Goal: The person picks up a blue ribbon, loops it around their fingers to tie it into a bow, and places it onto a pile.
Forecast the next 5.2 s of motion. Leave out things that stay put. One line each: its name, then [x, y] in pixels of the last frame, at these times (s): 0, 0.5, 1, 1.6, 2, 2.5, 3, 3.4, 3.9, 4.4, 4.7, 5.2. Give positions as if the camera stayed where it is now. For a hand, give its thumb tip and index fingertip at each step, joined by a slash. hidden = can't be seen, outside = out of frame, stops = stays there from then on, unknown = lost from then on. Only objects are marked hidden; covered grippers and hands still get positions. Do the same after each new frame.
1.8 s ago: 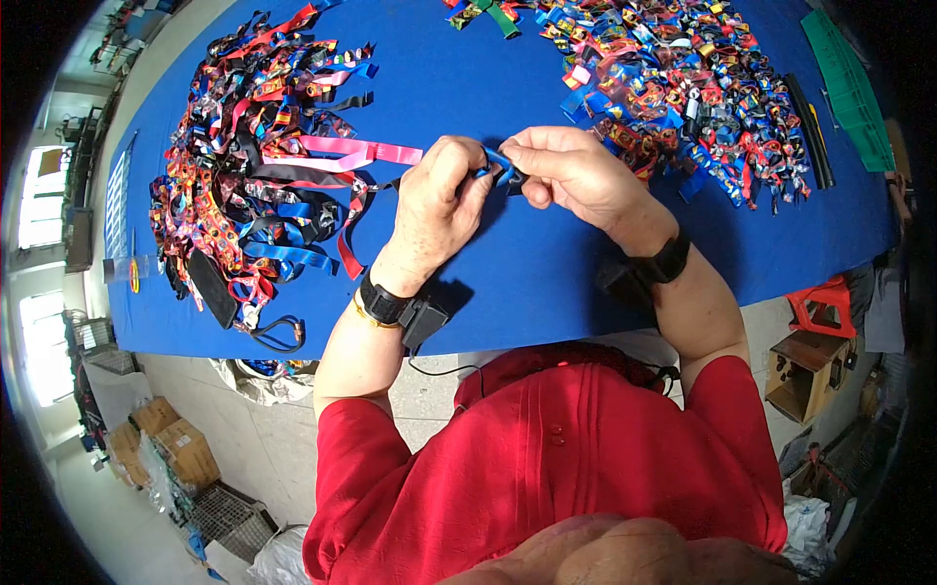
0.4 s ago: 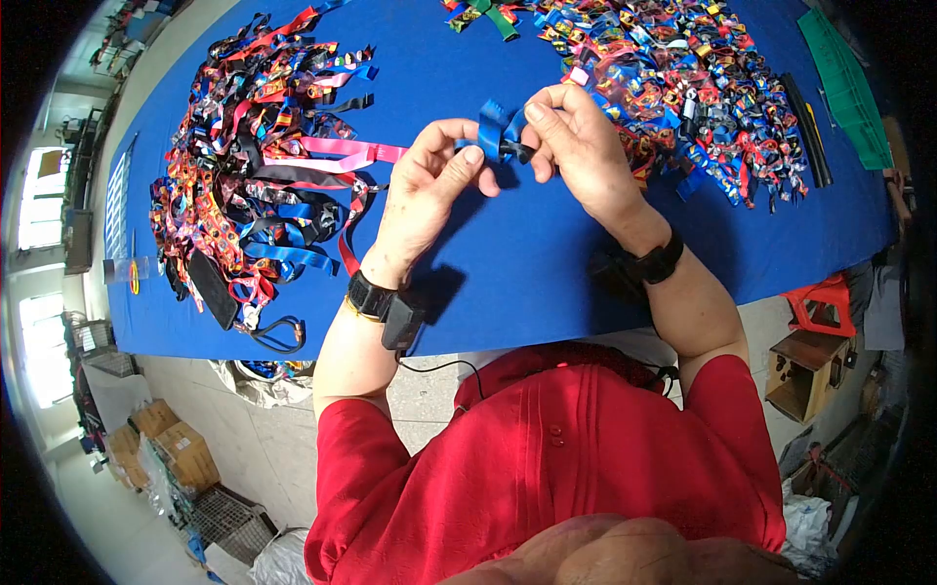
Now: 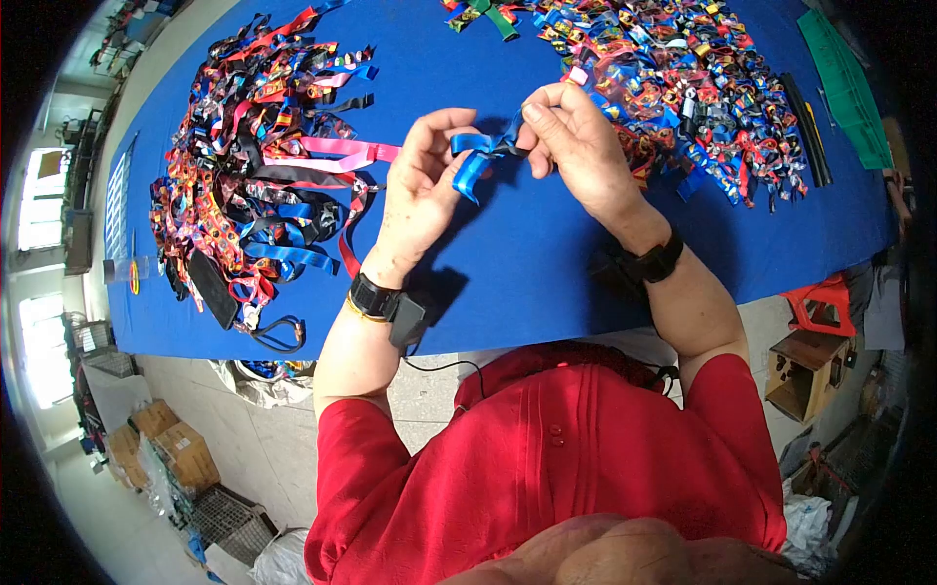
blue satin ribbon: [485, 148] [480, 145] [484, 141] [500, 177] [516, 203] [526, 216] [517, 198] [489, 163] [489, 160] stops
left hand: [477, 155]/[473, 116] [466, 147]/[452, 112] [459, 135]/[456, 110] [497, 174]/[474, 119] [512, 192]/[491, 128] [522, 201]/[499, 130] [510, 179]/[495, 189] [471, 144]/[462, 161] [478, 145]/[475, 149] [486, 158]/[485, 138] [484, 158]/[486, 143] [473, 148]/[483, 143]
right hand: [530, 106]/[528, 110] [525, 112]/[526, 112] [521, 118]/[522, 120] [502, 140]/[503, 139] [491, 173]/[495, 169] [490, 168]/[498, 166] [505, 147]/[502, 146] [505, 147]/[511, 135] [501, 153]/[507, 154] [509, 140]/[515, 146] [512, 139]/[515, 140] [508, 151]/[505, 144]

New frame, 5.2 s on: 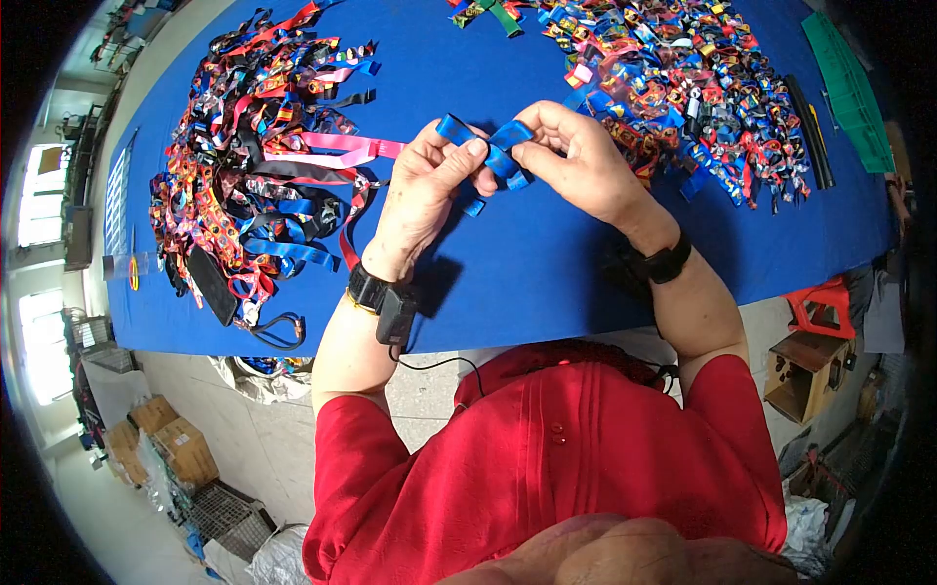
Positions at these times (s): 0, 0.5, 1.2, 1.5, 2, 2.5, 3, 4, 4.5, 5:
blue satin ribbon: [495, 152] [494, 154] [503, 158] [500, 155] [495, 146] [504, 139] [530, 113] [511, 159] [523, 173] [521, 168]
left hand: [477, 145]/[487, 140] [480, 148]/[482, 140] [494, 163]/[491, 150] [491, 160]/[485, 148] [484, 146]/[486, 141] [490, 158]/[490, 146] [456, 135]/[453, 124] [494, 158]/[510, 157] [509, 174]/[515, 182] [506, 169]/[506, 185]
right hand: [513, 148]/[509, 142] [519, 146]/[512, 135] [517, 130]/[522, 138] [511, 135]/[511, 135] [511, 143]/[508, 142] [514, 129]/[519, 137] [538, 101]/[539, 114] [521, 121]/[518, 121] [516, 142]/[516, 143] [517, 131]/[520, 134]

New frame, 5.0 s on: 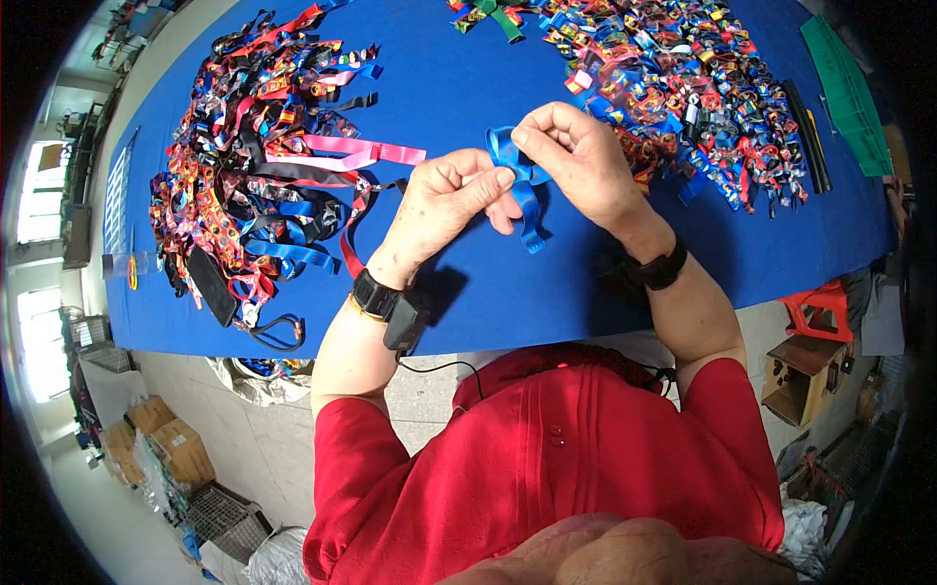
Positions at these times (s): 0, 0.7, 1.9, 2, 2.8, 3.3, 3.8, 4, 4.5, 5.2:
blue satin ribbon: [521, 173] [505, 149] [499, 153] [502, 155] [504, 165] [514, 180] [519, 170] [512, 166] [502, 159] [507, 178]
left hand: [507, 173]/[507, 189] [495, 161]/[504, 161] [487, 156]/[496, 149] [490, 158]/[499, 151] [496, 169]/[498, 164] [507, 173]/[497, 188] [509, 177]/[504, 185] [504, 170]/[499, 184] [498, 159]/[505, 149] [503, 176]/[507, 169]
right hand: [518, 136]/[520, 139] [517, 149]/[523, 117] [514, 150]/[502, 132] [520, 143]/[506, 126] [514, 156]/[507, 145] [505, 160]/[506, 156] [512, 152]/[514, 151] [510, 147]/[509, 146] [510, 157]/[515, 163] [510, 154]/[516, 151]

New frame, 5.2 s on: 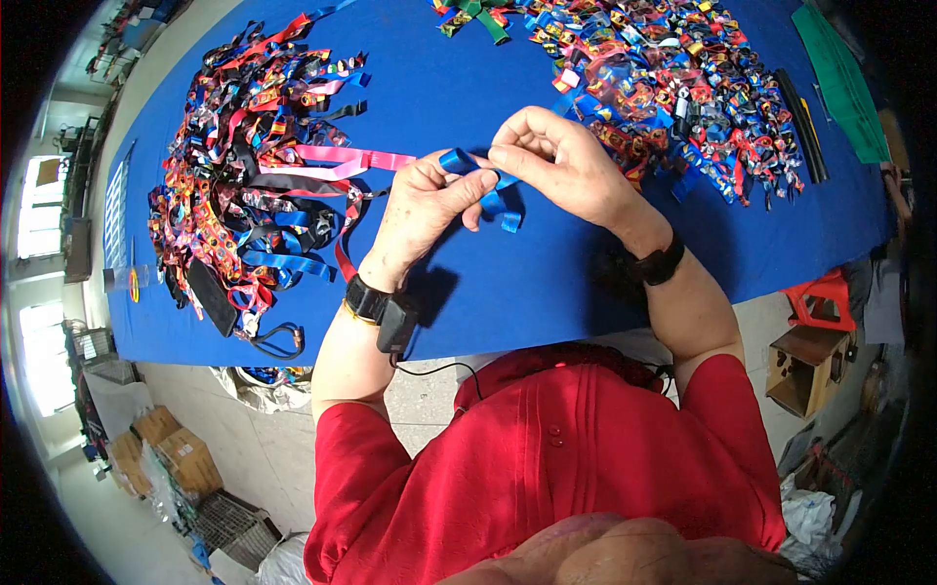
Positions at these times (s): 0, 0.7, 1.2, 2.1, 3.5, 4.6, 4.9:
blue satin ribbon: [495, 181] [489, 172] [486, 159] [500, 144] stops
left hand: [490, 180]/[495, 172] [480, 166]/[468, 168] [464, 162]/[472, 160] [464, 193]/[491, 137] [471, 199]/[500, 143] [473, 207]/[500, 141] [473, 207]/[501, 140]
right hand: [497, 158]/[502, 154] [496, 149]/[500, 150] [506, 155]/[510, 149] [515, 136]/[518, 132] [516, 145]/[521, 139] stops

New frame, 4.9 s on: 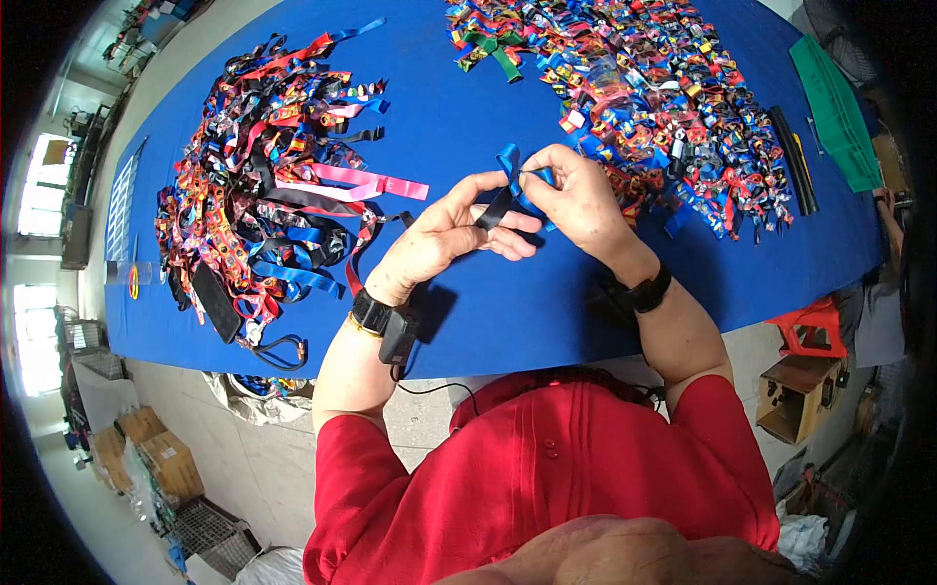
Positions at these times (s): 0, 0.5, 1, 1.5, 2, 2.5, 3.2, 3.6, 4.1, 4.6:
blue satin ribbon: [514, 178] [515, 178] [515, 178] [516, 174] [522, 174] [531, 177] [508, 170] [496, 191] [487, 200] [487, 205]
left hand: [483, 237]/[511, 176] [483, 236]/[510, 173] [484, 238]/[510, 174] [491, 238]/[513, 176] [503, 252]/[514, 180] [501, 278]/[520, 185] [439, 173]/[444, 163] [495, 209]/[489, 201] [489, 202]/[472, 218] [484, 209]/[473, 217]
right hand: [524, 179]/[527, 177] [524, 179]/[526, 176] [524, 179]/[527, 175] [525, 179]/[528, 174] [526, 177]/[529, 171] [525, 176]/[528, 170] [522, 171]/[527, 166] [513, 189]/[517, 184] [506, 197]/[506, 192] [520, 212]/[520, 188]

